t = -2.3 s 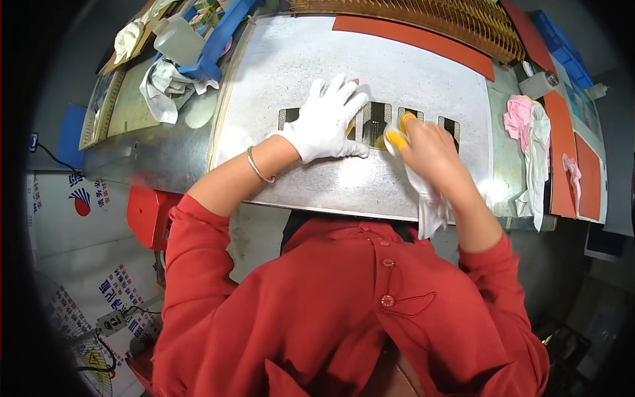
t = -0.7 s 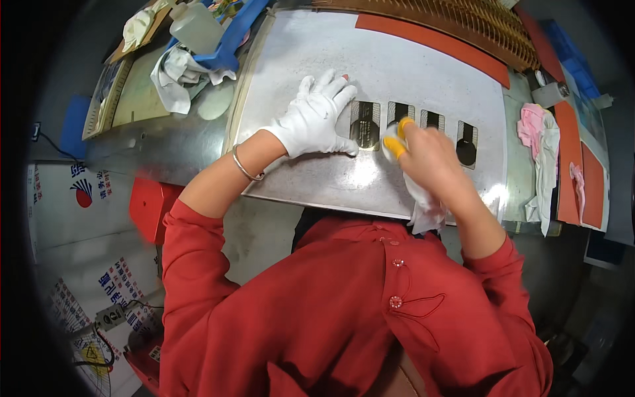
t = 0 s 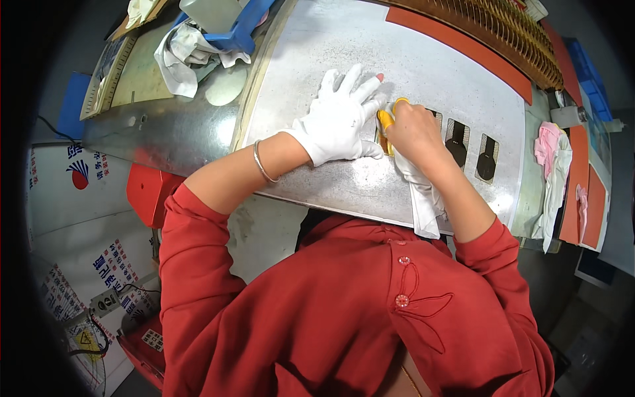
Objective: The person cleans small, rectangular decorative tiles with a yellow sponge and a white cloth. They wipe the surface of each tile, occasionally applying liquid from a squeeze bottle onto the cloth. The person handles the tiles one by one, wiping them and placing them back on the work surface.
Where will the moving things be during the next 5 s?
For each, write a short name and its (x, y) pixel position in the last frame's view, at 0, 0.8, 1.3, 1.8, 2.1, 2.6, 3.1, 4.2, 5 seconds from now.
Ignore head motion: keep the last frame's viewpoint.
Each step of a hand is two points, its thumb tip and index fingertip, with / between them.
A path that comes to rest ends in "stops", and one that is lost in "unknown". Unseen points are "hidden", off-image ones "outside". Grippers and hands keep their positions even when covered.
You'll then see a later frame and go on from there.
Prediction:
white cloth wiping pad: (419, 189) (408, 213) (388, 163) (386, 194) (392, 175) (513, 245) (514, 234) stops
rectangular gold tile: (433, 121) (433, 121) (433, 121) (433, 121) (433, 121) (433, 121) (433, 121) hidden (431, 156)
rectangular gold tile: (456, 145) (456, 145) (456, 145) (456, 145) (456, 145) (456, 145) (456, 145) (471, 158) (458, 147)
rectangular gold tile: (487, 158) (487, 158) (487, 158) (487, 158) (487, 158) (487, 158) (486, 178) (492, 158) (492, 158)
left hand: (376, 148)/(381, 94) (340, 150)/(344, 77) (329, 149)/(318, 89) (325, 151)/(331, 90) (317, 170)/(329, 92) (473, 183)/(500, 127) (480, 182)/(496, 160) (468, 170)/(490, 135) (423, 170)/(447, 134)
right hand: (392, 121)/(400, 119) (385, 168)/(399, 161) (349, 100)/(355, 97) (337, 130)/(342, 133) (326, 161)/(336, 161) (526, 197)/(521, 192) (532, 199)/(527, 195) stops

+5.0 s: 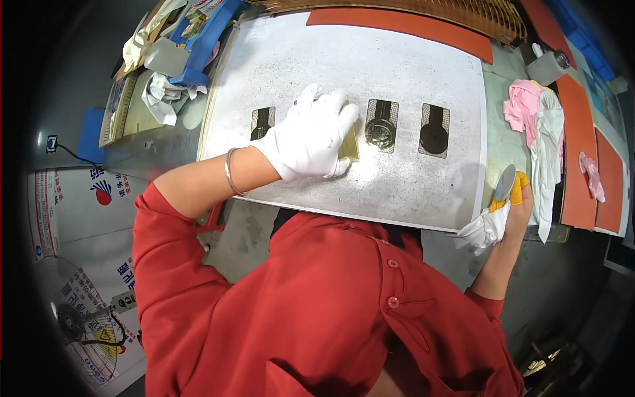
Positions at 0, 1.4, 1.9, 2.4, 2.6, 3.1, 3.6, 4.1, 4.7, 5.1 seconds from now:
white cloth wiping pad: (490, 218) (495, 219) (520, 187) (518, 177) stops
small pink cloth pad: (592, 177) (592, 177) (592, 177) (590, 169) (582, 158) (599, 227) (428, 220) (426, 215) (424, 217) (419, 215)
rectangular gold tile: (262, 124) (264, 135) (261, 134) (253, 120) (249, 133) stops
rectangular gold tile: (348, 141) (340, 121) stops
left hand: (341, 157)/(359, 114) (263, 154)/(265, 97) (264, 155)/(272, 112) (247, 149)/(242, 102) (226, 147)/(202, 106) (241, 115)/(256, 90) (247, 107)/(269, 94) (239, 97)/(262, 95) (241, 96)/(265, 89) (285, 96)/(293, 87)
right hand: (515, 178)/(510, 172) (523, 172)/(519, 166) (511, 137)/(516, 131) (592, 173)/(597, 163) (578, 161)/(580, 149) (615, 199)/(615, 194) (442, 204)/(439, 195) (437, 200)/(434, 192) (434, 201)/(432, 191) (430, 199)/(426, 191)

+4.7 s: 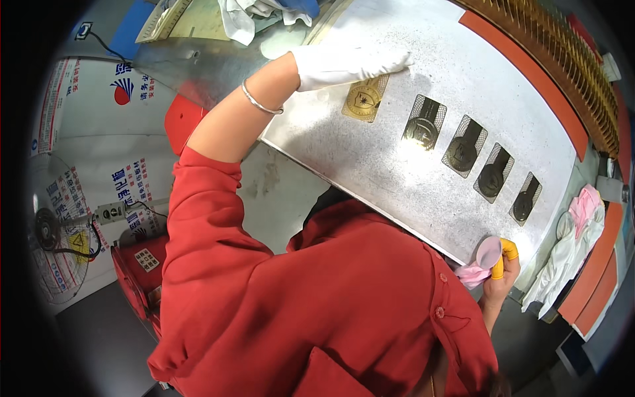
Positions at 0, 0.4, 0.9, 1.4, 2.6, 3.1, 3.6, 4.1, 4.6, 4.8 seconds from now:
small pink cloth pad: (480, 264) (480, 262) (481, 265) (482, 267) (489, 267) (493, 269) (496, 274) (498, 277) (506, 284) (511, 290)
left hand: (394, 64)/(401, 64) (434, 93)/(430, 80) (481, 120)/(477, 100) (474, 118)/(478, 106) (530, 147)/(514, 128) (552, 191)/(534, 161) (546, 186)/(541, 166) (558, 206)/(550, 178) (554, 197)/(556, 185) (571, 221)/(565, 198)
right hand: (495, 255)/(494, 244) (492, 253)/(491, 242) (493, 251)/(491, 240) (490, 250)/(488, 240) (485, 248)/(485, 239) (483, 249)/(483, 241) (484, 248)/(484, 239) stops

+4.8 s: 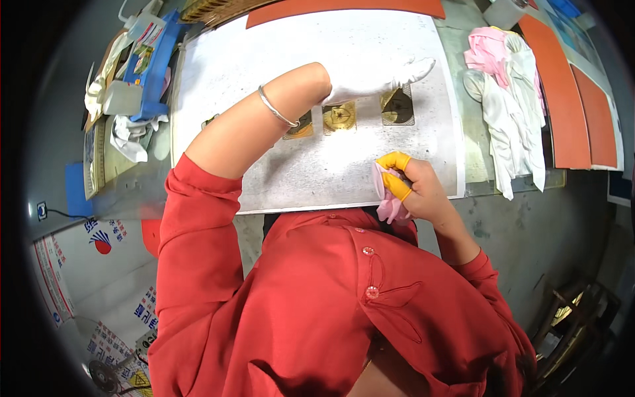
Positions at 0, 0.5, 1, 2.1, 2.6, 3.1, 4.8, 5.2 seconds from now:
white cloth wiping pad: (496, 127) (496, 127) (496, 127) (493, 134) (352, 158) (304, 163) (135, 58) (127, 59)
small pink cloth pad: (388, 196) (389, 196) (502, 202) (577, 139) stops
left hand: (433, 69)/(425, 59) (457, 76)/(448, 69) (459, 77)/(452, 65) (396, 181)/(386, 128) (340, 148)/(345, 126) (320, 166)/(333, 136) (141, 89)/(124, 91) (141, 89)/(127, 92)
right hand: (388, 173)/(379, 170) (388, 173)/(381, 174) (533, 167)/(520, 146) (491, 103)/(493, 87) (369, 149)/(377, 119) (272, 152)/(262, 117) (121, 34)/(116, 45) (115, 40)/(110, 45)

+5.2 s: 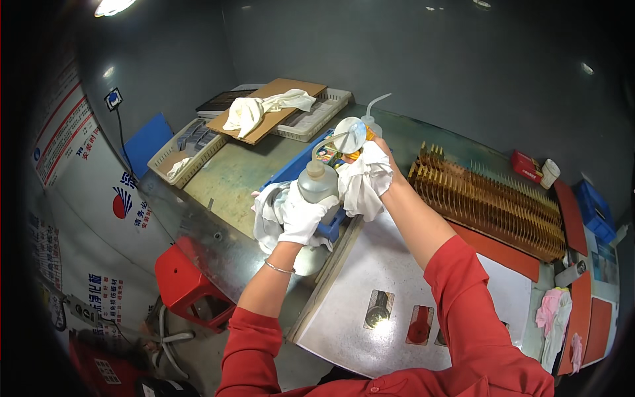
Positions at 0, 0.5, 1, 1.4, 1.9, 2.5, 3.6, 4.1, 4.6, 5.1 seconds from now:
white cloth wiping pad: (361, 169) (399, 187) (489, 290) (530, 335) (537, 355) (531, 359) (522, 356) (521, 355) (514, 368) (486, 326)
left hand: (335, 200)/(313, 180) (331, 196)/(303, 176) (492, 271)/(478, 278) (537, 314)/(533, 316) (536, 333)/(533, 337) (537, 337)/(535, 327) (531, 351)/(538, 339) (498, 367)/(497, 350) (514, 344)/(527, 317) (492, 268)/(495, 286)
right hand: (358, 130)/(350, 126) (398, 144)/(388, 145) (508, 245)/(499, 238) (546, 306)/(548, 293) (553, 340)/(553, 328) (559, 336)/(553, 341) (524, 363)/(544, 329) (532, 342)/(530, 330) (503, 337)/(497, 336) (486, 295)/(483, 281)

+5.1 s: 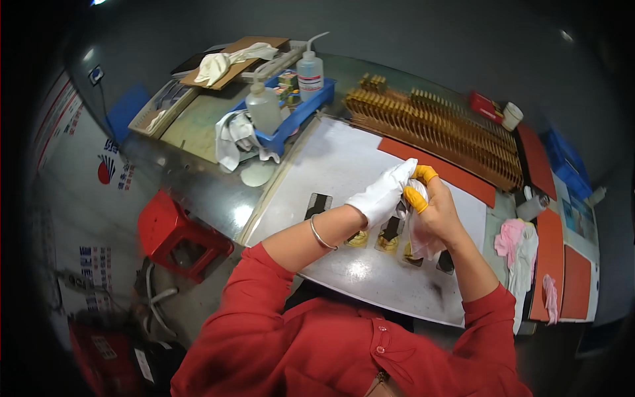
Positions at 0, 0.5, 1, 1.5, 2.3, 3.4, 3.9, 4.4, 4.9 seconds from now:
white cloth wiping pad: (419, 220) (330, 125) (301, 92) (298, 91) (494, 298) (504, 323) (464, 283) (456, 273) (447, 292)
unlabeled translucent squeeze bottle: (263, 109) (263, 109) (264, 106) (260, 106) hidden (299, 119) stops
left hand: (412, 155)/(424, 180) (255, 125)/(228, 111) (282, 116)/(261, 102) (274, 115)/(257, 101) (517, 246)/(527, 241) (485, 221)/(492, 180) (427, 269)/(441, 232) (434, 264)/(445, 226) (436, 267)/(450, 231)
right hand: (411, 184)/(408, 172) (331, 83)/(323, 79) (300, 57)/(290, 58) (297, 56)/(288, 55) (514, 264)/(517, 262) (513, 281)/(519, 279) (458, 251)/(465, 247) (450, 237)/(457, 236) (442, 256)/(451, 260)

